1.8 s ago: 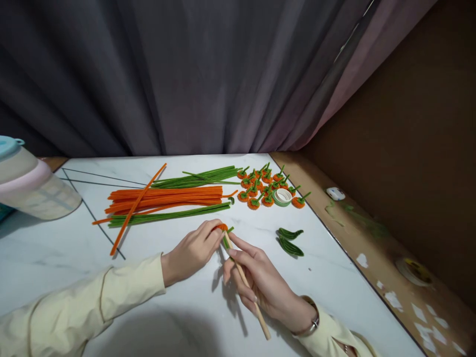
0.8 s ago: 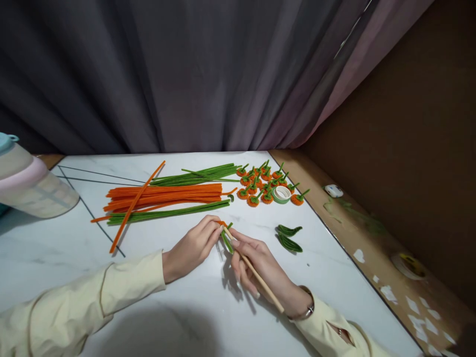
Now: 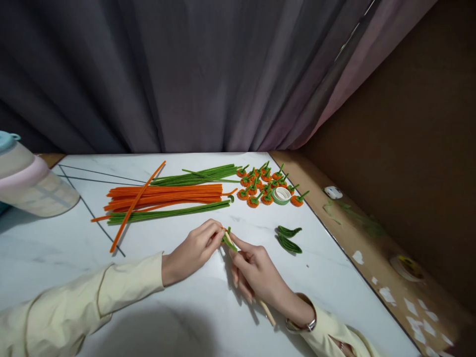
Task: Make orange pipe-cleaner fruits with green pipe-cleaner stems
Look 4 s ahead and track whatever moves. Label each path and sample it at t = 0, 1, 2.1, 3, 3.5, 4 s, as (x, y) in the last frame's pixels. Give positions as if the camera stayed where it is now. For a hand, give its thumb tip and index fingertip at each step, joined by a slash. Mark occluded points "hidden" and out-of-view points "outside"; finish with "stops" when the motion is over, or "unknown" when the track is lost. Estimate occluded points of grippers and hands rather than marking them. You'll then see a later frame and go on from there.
wooden stick: (248, 277) (248, 272) (239, 259) hidden hidden hidden
left hand: (224, 232)/(224, 242) (225, 234)/(222, 246) (225, 238)/(221, 249) (222, 242)/(228, 246) (223, 237)/(224, 248) (225, 236)/(222, 248)
right hand: (232, 255)/(219, 235) (231, 256)/(225, 235) (238, 265)/(221, 241) (239, 272)/(225, 234) (245, 275)/(226, 237) (245, 279)/(225, 242)

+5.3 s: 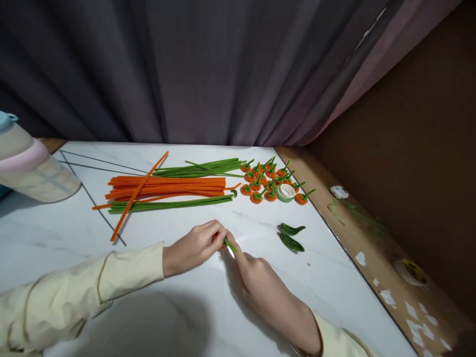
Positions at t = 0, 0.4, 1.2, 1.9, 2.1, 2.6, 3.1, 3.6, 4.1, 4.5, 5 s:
orange pipe-cleaner fruit with green stem: (227, 243) (225, 232) (222, 216) (225, 216) (224, 217) (228, 221) (228, 212) (227, 217) (226, 219) stops
left hand: (225, 232)/(225, 243) (223, 223)/(220, 234) (222, 209)/(218, 206) (219, 217)/(226, 210) (219, 219)/(224, 209) (218, 224)/(230, 219) (220, 219)/(226, 208) (223, 218)/(220, 225) (221, 219)/(216, 232) (224, 231)/(214, 245) (219, 227)/(215, 246)
right hand: (246, 276)/(225, 235) (243, 249)/(239, 222) (238, 214)/(224, 212) (240, 213)/(231, 215) (241, 214)/(231, 213) (242, 226)/(227, 222) (245, 220)/(231, 220) (235, 226)/(227, 229) (236, 225)/(226, 219) (243, 234)/(238, 256) (249, 232)/(232, 216)

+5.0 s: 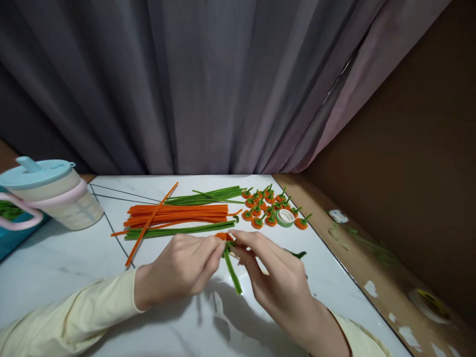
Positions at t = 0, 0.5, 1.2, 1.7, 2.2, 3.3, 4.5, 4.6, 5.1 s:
orange pipe-cleaner fruit with green stem: (226, 243) (223, 253) (228, 245) (226, 252) (225, 251) (227, 247) (227, 253) stops
left hand: (220, 247)/(217, 265) (216, 244)/(212, 267) (225, 241)/(229, 237) (230, 243)/(244, 244) (225, 245)/(239, 248) (217, 250)/(223, 246) (218, 263)/(228, 258) stops
right hand: (245, 252)/(229, 238) (237, 253)/(224, 246) (247, 251)/(229, 251) (241, 246)/(234, 244) (234, 247)/(231, 251) (235, 241)/(238, 245) (249, 252)/(235, 251) (251, 253)/(232, 254) (252, 253)/(230, 253)

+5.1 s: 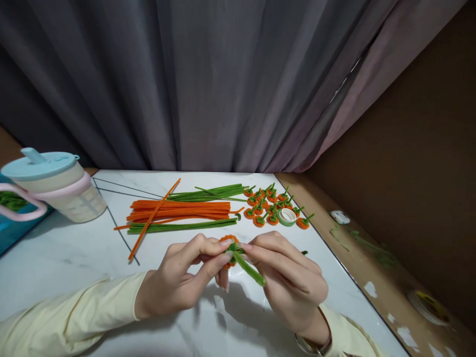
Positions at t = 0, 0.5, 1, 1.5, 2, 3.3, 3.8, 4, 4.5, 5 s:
orange pipe-cleaner fruit with green stem: (232, 250) (232, 253) (231, 247) (233, 257) (231, 252) (231, 251) (237, 258) (242, 268) (238, 266) (237, 273)
left hand: (223, 260)/(236, 254) (223, 260)/(234, 259) (223, 257)/(235, 252) (224, 265)/(242, 264) (224, 251)/(233, 252) (221, 254)/(234, 252) (230, 257)/(233, 251) (229, 269)/(242, 262) (228, 274)/(244, 265) (232, 275)/(243, 273)
right hand: (257, 251)/(237, 250) (239, 250)/(238, 254) (243, 242)/(242, 250) (242, 245)/(244, 263) (252, 243)/(242, 250) (255, 263)/(237, 257) (255, 263)/(253, 280) (255, 271)/(250, 290) (243, 266)/(244, 278) (241, 270)/(243, 286)

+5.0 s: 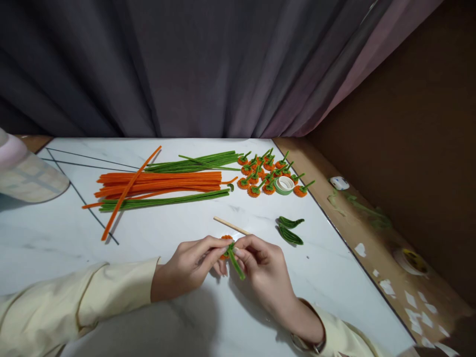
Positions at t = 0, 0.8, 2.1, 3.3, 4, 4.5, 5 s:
left hand: (223, 251)/(235, 247) (222, 247)/(235, 231) (222, 249)/(236, 233) (230, 254)/(226, 249) (228, 245)/(222, 245) (226, 238)/(219, 237) (223, 248)/(229, 242)
right hand: (233, 245)/(235, 260) (234, 239)/(235, 251) (230, 240)/(234, 249) (231, 241)/(236, 251) (230, 240)/(234, 248) (246, 248)/(230, 243) (244, 249)/(231, 244)

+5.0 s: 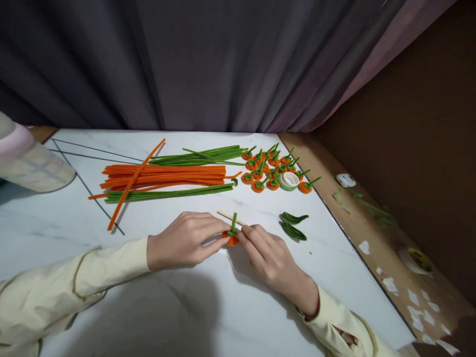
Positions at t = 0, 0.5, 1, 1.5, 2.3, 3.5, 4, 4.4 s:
left hand: (227, 241)/(234, 235) (223, 241)/(224, 244) (220, 242)/(225, 239) (222, 241)/(225, 246) (227, 235)/(233, 227) (228, 223)/(228, 224) (232, 241)/(237, 227) (229, 241)/(235, 226)
right hand: (249, 243)/(235, 237) (243, 239)/(232, 241) (240, 249)/(232, 248) (231, 246)/(227, 245) (237, 234)/(234, 228) (229, 232)/(226, 227) (236, 230)/(235, 219) (235, 235)/(239, 235)

